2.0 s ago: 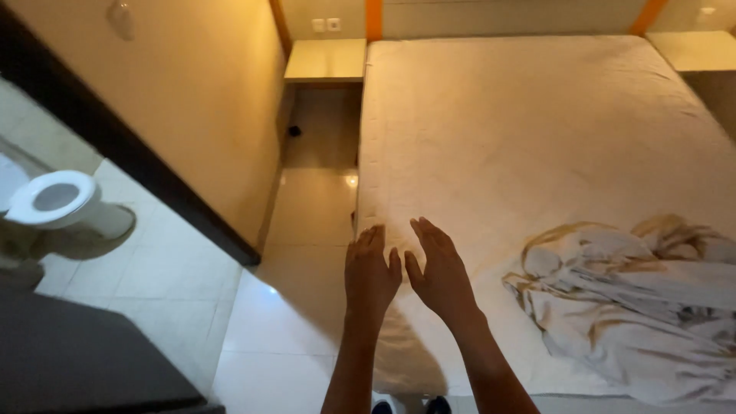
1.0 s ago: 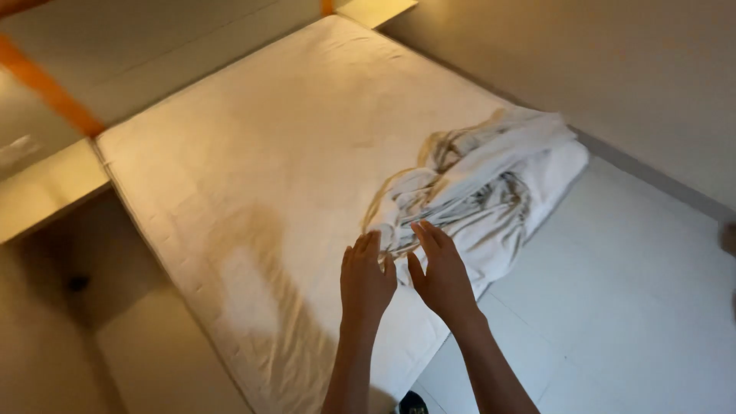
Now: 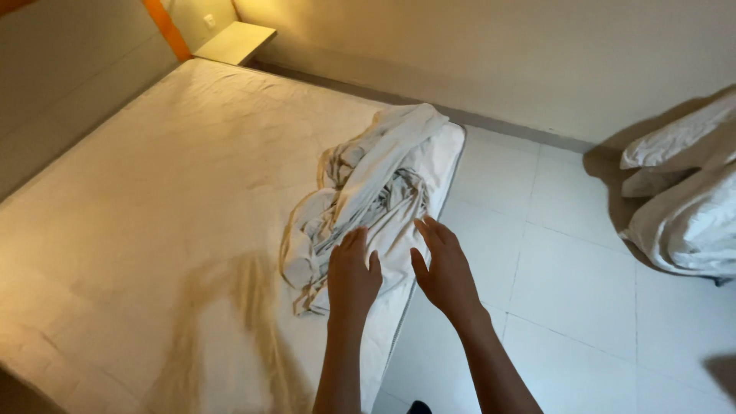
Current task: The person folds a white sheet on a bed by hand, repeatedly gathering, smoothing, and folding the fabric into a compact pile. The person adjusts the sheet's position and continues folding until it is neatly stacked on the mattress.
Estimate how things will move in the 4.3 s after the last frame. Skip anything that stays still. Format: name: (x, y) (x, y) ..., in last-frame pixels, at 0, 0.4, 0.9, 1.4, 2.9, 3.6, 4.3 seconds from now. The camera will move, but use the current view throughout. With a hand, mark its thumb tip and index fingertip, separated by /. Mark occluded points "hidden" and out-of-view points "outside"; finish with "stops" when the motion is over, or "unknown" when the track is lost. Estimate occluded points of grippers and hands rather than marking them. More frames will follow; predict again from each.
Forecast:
left hand: (373, 252)/(362, 227) (432, 224)/(423, 200) (443, 173)/(437, 153) (467, 144)/(460, 125) (440, 79)/(430, 66) (437, 62)/(423, 51) (407, 70)/(392, 60)
right hand: (413, 253)/(418, 221) (460, 228)/(467, 197) (474, 175)/(483, 150) (486, 141)/(496, 118) (458, 73)/(458, 53) (452, 53)/(449, 33) (419, 59)/(413, 42)

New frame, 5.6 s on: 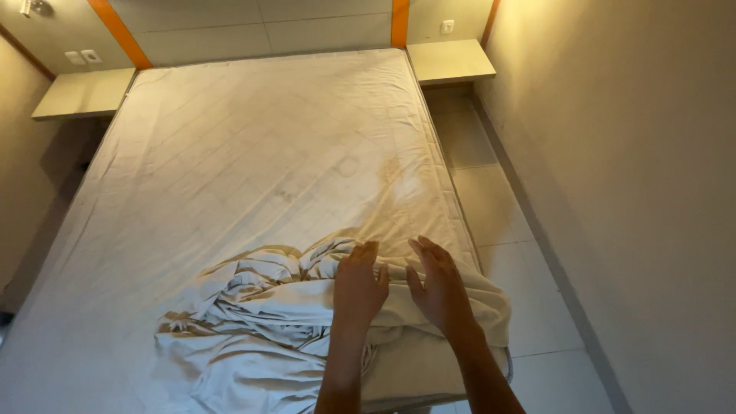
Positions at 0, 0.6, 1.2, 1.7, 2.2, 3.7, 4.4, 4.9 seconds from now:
left hand: (385, 268)/(374, 244) (378, 256)/(368, 232) (420, 255)/(405, 232) (402, 269)/(387, 250) (403, 271)/(388, 251) (457, 273)/(435, 257) (496, 262)/(472, 249) (509, 288)/(482, 278)
right hand: (408, 268)/(413, 240) (404, 260)/(408, 232) (449, 249)/(447, 221) (435, 263)/(432, 234) (436, 268)/(433, 239) (493, 264)/(483, 234) (535, 251)/(522, 222) (548, 261)/(530, 237)

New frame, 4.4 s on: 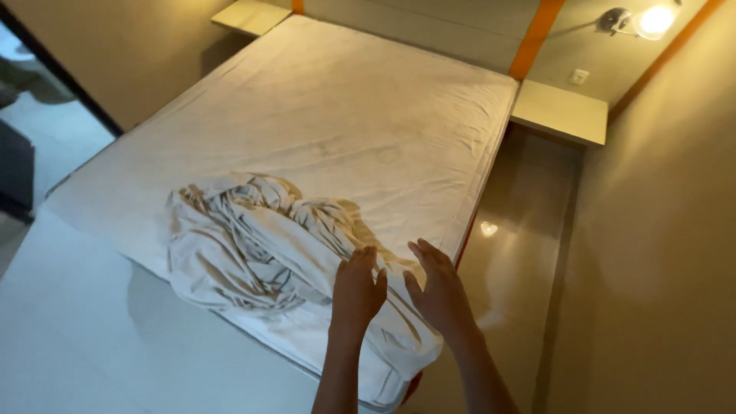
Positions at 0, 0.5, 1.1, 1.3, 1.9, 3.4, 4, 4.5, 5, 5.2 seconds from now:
left hand: (383, 271)/(372, 248) (375, 298)/(358, 274) (355, 296)/(335, 271) (353, 294)/(333, 269) (387, 279)/(363, 262) (408, 232)/(388, 219) (434, 233)/(418, 225) (411, 220)/(395, 212) (400, 216)/(384, 209) (401, 200)/(383, 193)
right hand: (407, 275)/(412, 244) (412, 291)/(412, 261) (393, 291)/(392, 260) (392, 285)/(390, 255) (424, 260)/(416, 232) (435, 202)/(419, 178) (451, 200)/(439, 184) (435, 186)/(422, 169) (423, 181)/(409, 163) (420, 167)/(405, 151)

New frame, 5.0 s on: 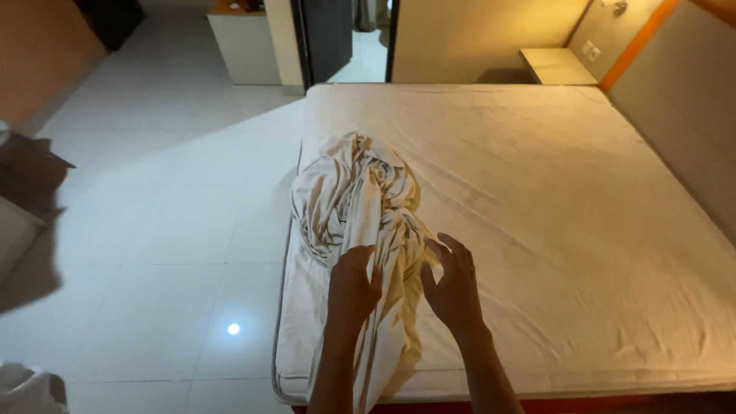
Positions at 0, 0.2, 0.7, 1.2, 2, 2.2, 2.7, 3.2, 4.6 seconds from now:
crumpled white fitted sheet: (362, 221) (362, 221) (362, 221) (362, 221) (362, 221) (362, 221) (362, 221) (362, 221) (359, 248)
left hand: (377, 268)/(373, 248) (395, 259)/(387, 238) (443, 260)/(434, 243) (420, 257)/(406, 235) (361, 235)/(346, 223) (357, 243)/(342, 230) (357, 272)/(344, 263) (358, 285)/(341, 280) (359, 287)/(346, 281)
right hand: (424, 266)/(429, 240) (438, 254)/(440, 229) (488, 243)/(486, 218) (461, 236)/(458, 209) (386, 221)/(379, 205) (377, 227)/(369, 214) (369, 253)/(362, 242) (358, 272)/(360, 254) (366, 270)/(363, 261)

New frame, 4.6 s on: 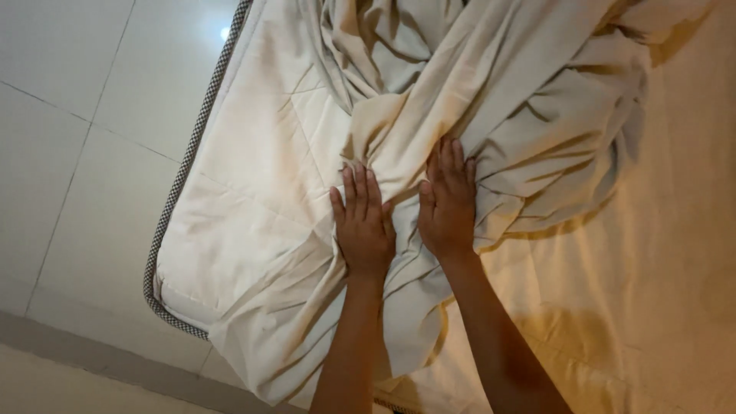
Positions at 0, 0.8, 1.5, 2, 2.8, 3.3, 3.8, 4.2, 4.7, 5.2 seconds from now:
crumpled white fitted sheet: (443, 103) (446, 167) (452, 177) (484, 180) (468, 140) (473, 170) (471, 192) (489, 199) (492, 192) (486, 173)
left hand: (389, 201)/(369, 171) (439, 275)/(423, 246) (463, 324)/(457, 293) (511, 314)/(473, 278) (467, 245)/(463, 214) (506, 295)/(509, 265) (544, 335)/(552, 310) (566, 337)/(548, 302) (560, 331)/(533, 283) (532, 312)/(520, 276)
right hand: (428, 180)/(434, 148) (457, 250)/(465, 223) (486, 303)/(493, 265) (544, 292)/(560, 252) (506, 226)/(527, 198) (534, 271)/(551, 247) (567, 312)/(592, 289) (596, 317)/(622, 294) (575, 259)/(591, 233) (558, 250)/(571, 225)

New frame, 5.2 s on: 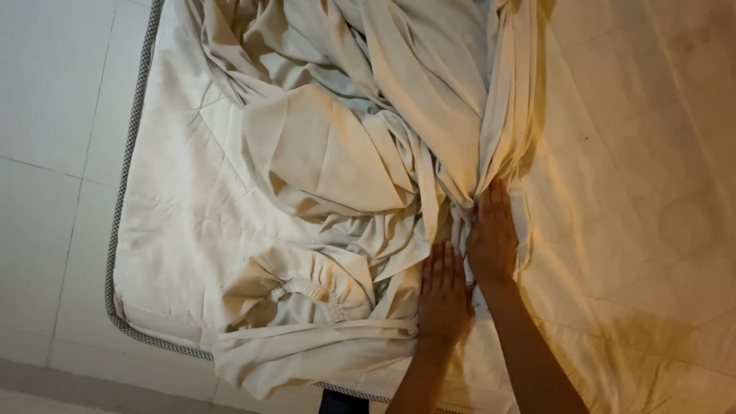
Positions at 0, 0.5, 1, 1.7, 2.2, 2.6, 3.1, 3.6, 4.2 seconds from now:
crumpled white fitted sheet: (391, 149) (395, 157) (405, 177) (417, 214) (422, 206) (423, 208) (426, 219) (423, 223) (428, 227)
left hand: (473, 283)/(453, 248) (478, 283)/(462, 250) (515, 297)/(496, 266) (545, 300)/(505, 271) (524, 283)/(505, 254) (539, 296)/(519, 265) (562, 317)/(545, 287) (492, 336)/(454, 312) (473, 332)/(441, 309)
right hand: (478, 213)/(485, 184) (511, 216)/(503, 186) (558, 228)/(559, 205) (554, 270)/(556, 238) (538, 258)/(531, 238) (555, 272)/(545, 246) (586, 294)/(576, 268) (517, 318)/(516, 290) (505, 304)/(503, 276)

